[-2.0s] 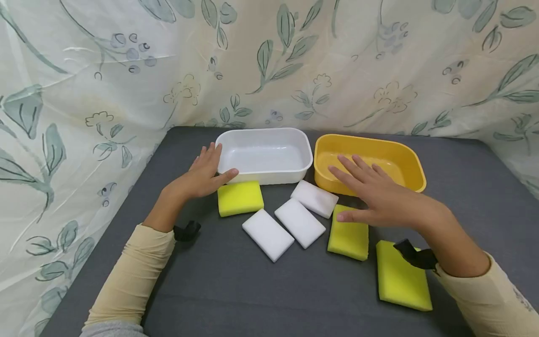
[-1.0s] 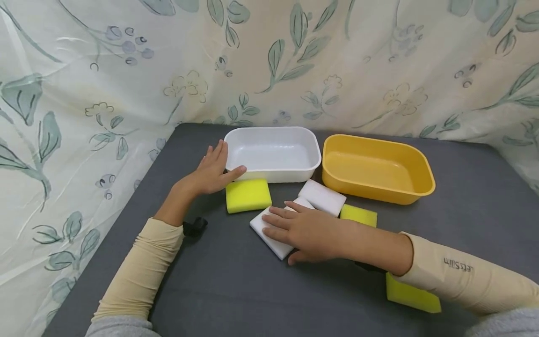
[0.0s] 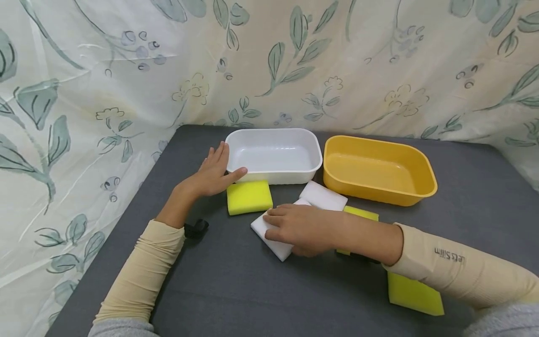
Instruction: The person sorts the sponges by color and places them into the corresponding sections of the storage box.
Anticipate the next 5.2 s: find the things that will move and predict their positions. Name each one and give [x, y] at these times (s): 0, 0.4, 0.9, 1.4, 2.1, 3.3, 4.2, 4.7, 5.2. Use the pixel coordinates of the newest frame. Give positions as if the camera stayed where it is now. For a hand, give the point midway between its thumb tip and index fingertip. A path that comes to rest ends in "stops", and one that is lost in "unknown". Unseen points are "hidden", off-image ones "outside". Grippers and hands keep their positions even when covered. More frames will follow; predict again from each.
white sponge: [272, 237] [265, 228] [258, 205] [271, 164] [270, 170] [260, 165] [248, 161] stops
right hand: [281, 243] [270, 236] [274, 205] [288, 165] [283, 173] [263, 168] [250, 168] [244, 169] [250, 173]

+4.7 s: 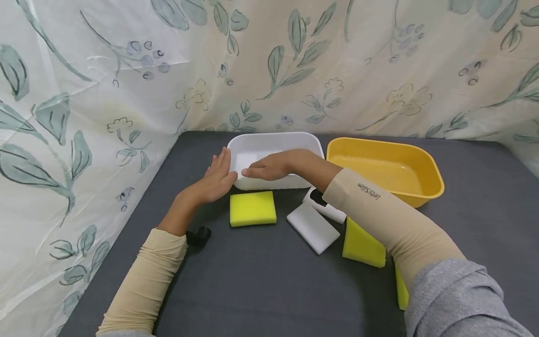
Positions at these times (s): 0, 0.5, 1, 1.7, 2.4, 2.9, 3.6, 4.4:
white sponge: [313, 228] [313, 228] [313, 228] [313, 228] [307, 224] [303, 223] [302, 212] [290, 180]
right hand: [246, 172] [252, 175] [275, 198] [309, 235] [307, 227] [307, 234] [305, 225] [289, 189]

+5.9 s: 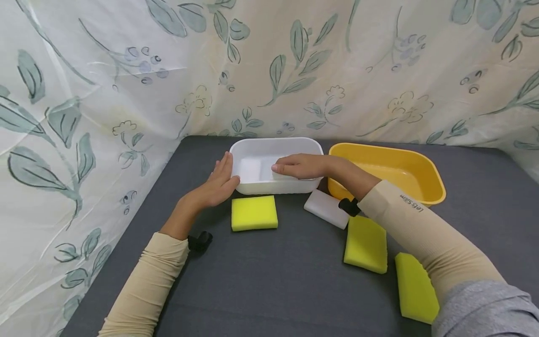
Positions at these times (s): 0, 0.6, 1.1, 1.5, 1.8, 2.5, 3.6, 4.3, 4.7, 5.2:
white sponge: [284, 174] [279, 175] [275, 175] stops
white sponge: [326, 209] [326, 209] [326, 209] [326, 209] [326, 209] [326, 209] [326, 209] [326, 209] [325, 230] [324, 241]
yellow sponge: [365, 244] [365, 244] [365, 244] [365, 244] [365, 244] [365, 244] [365, 244] [365, 244] [365, 244] [370, 263]
right hand: [275, 171] [271, 178] [272, 178] [272, 178] [270, 177] [269, 174] [298, 208] [314, 227] [319, 232] [318, 228]

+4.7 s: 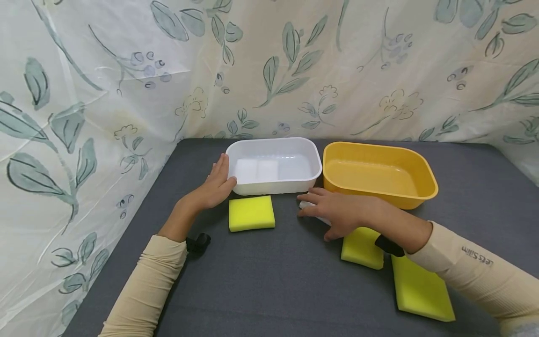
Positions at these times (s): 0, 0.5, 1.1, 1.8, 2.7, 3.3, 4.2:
white sponge: [315, 213] [315, 222] [311, 218] [304, 211] [309, 196] [303, 173] [299, 177]
right hand: [314, 228] [314, 224] [309, 226] [301, 225] [304, 195] [300, 178] [300, 178]

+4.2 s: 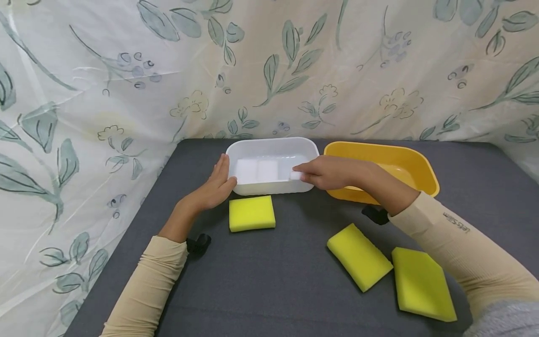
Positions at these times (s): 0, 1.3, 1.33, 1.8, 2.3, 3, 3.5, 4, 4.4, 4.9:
white sponge: [297, 175] [296, 175] [296, 175] [297, 174] [295, 170] [292, 172] [289, 169] [288, 167] [292, 170] [292, 170]
right hand: [300, 177] [302, 181] [302, 181] [301, 181] [295, 181] [293, 189] [288, 186] [291, 185] [310, 184] [365, 186]

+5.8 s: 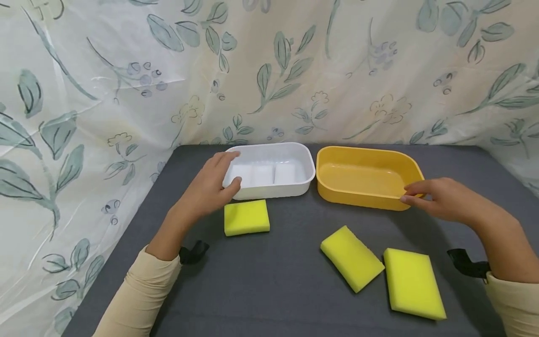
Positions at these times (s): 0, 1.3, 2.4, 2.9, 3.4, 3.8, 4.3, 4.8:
yellow sponge: [247, 217] [270, 226] [305, 214] [323, 193] [329, 189] [336, 186] [346, 184] [346, 184]
left hand: [242, 170] [269, 234] [307, 217] [326, 196] [330, 195] [331, 195] [342, 189] [349, 184]

